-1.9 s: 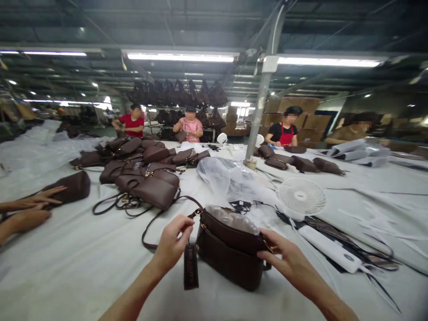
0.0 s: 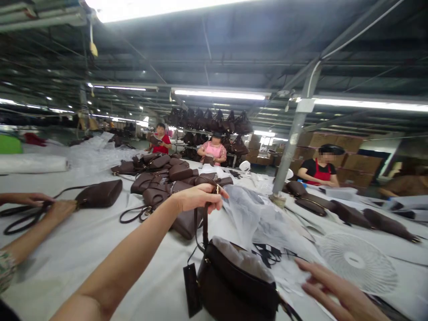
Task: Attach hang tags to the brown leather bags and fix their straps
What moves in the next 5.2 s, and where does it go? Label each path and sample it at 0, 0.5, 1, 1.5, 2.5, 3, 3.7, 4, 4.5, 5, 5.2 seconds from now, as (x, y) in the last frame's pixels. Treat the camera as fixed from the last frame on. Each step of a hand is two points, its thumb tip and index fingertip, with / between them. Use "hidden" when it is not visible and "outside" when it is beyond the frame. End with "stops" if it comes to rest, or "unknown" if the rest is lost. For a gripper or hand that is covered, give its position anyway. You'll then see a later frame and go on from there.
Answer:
brown leather bag with strap and hang tag: (235, 285) (234, 284) (230, 282) (228, 273) (221, 268) (223, 267) (220, 270) (218, 273) (227, 273) (233, 272) (235, 271)
left hand: (223, 199)/(226, 196) (237, 206)/(233, 204) (240, 205)/(234, 203) (233, 191)/(223, 193) (229, 208)/(226, 203) (236, 194)/(234, 197) (241, 199)/(237, 200) (241, 209)/(235, 208) (243, 225)/(239, 222) (236, 218)/(226, 219) (236, 218)/(225, 217)
right hand: (306, 284)/(292, 263) (246, 215)/(253, 212) (279, 187)/(274, 191) (291, 208)/(291, 218) (241, 206)/(248, 217) (235, 205)/(231, 208) (243, 205)/(247, 212) (241, 200)/(234, 188) (243, 210)/(243, 209) unknown

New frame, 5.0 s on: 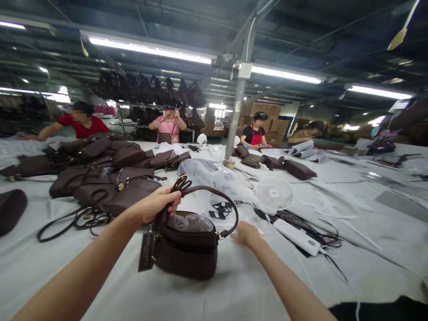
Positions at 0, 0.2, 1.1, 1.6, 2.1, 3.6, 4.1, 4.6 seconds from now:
brown leather bag with strap and hang tag: (187, 247) (189, 245) (177, 273) (171, 277) (170, 266) (172, 269) (171, 274) (180, 266)
white plastic strap tie: hidden (241, 227) (278, 252) (206, 232) (185, 229) (194, 212) (183, 205) (189, 198)
left hand: (185, 195)/(177, 198) (185, 195)/(175, 197) (188, 201)/(180, 203) (190, 206)/(186, 208) (181, 217)/(189, 181) (190, 211)/(191, 213) (185, 203)/(189, 211) (185, 200)/(194, 197)

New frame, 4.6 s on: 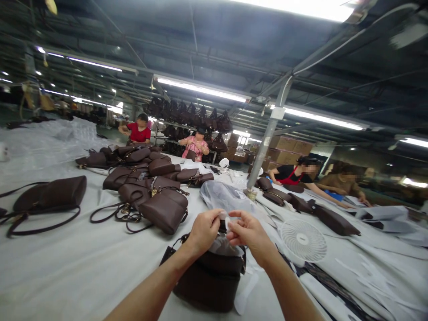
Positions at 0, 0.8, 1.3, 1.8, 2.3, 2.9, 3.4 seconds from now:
brown leather bag with strap and hang tag: (210, 278) (211, 278) (211, 275) (210, 271) (209, 268) (210, 267) (215, 257)
white plastic strap tie: (224, 217) (224, 223) (230, 216) (232, 214) (225, 211) (221, 204) (225, 212)
left hand: (220, 218)/(227, 217) (219, 224)/(223, 224) (227, 232)/(226, 222) (230, 229)/(227, 232) (229, 229)/(230, 229) (222, 264)/(224, 235) (220, 272)/(220, 278)
right hand: (226, 221)/(229, 217) (224, 221)/(222, 223) (230, 199)/(229, 202) (233, 198)/(235, 198) (225, 225)/(228, 211) (219, 215)/(224, 228) (223, 219)/(223, 232)

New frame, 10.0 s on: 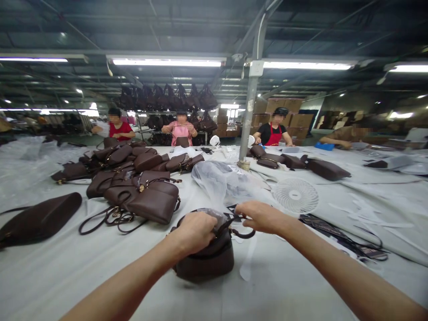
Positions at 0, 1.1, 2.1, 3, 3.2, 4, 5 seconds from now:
brown leather bag with strap and hang tag: (205, 252) (204, 259) (209, 269) (209, 284) (210, 284) (211, 287) (248, 289)
left hand: (212, 232)/(213, 234) (203, 219)/(206, 219) (225, 249)/(230, 253) (205, 234)/(208, 239) (213, 238)/(217, 243) (208, 234)/(211, 236) (219, 249)/(217, 253)

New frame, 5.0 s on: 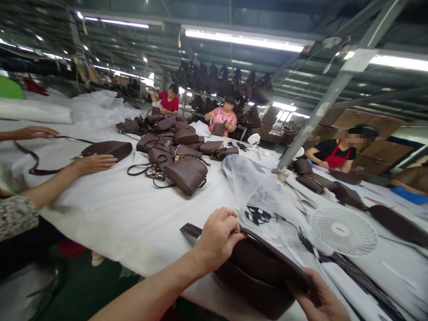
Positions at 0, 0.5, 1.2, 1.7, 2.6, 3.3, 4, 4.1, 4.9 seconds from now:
brown leather bag with strap and hang tag: (254, 275) (246, 255) (252, 260) (270, 264) (276, 273) (279, 274) (279, 269) (278, 271) (282, 276)
left hand: (238, 230)/(237, 232) (237, 241)/(242, 232) (265, 263)/(261, 259) (289, 277)/(280, 280) (272, 284)/(282, 249) (270, 269)/(278, 277) (286, 289)/(285, 295) (286, 288)/(284, 294) (290, 286)/(302, 289)
right hand: (289, 278)/(291, 273) (249, 252)/(255, 243) (276, 236)/(273, 246) (289, 247)/(288, 256) (290, 257)/(290, 259) (289, 258)/(293, 266) (296, 261)/(300, 272) (291, 258)/(296, 273) (315, 289)/(312, 274)

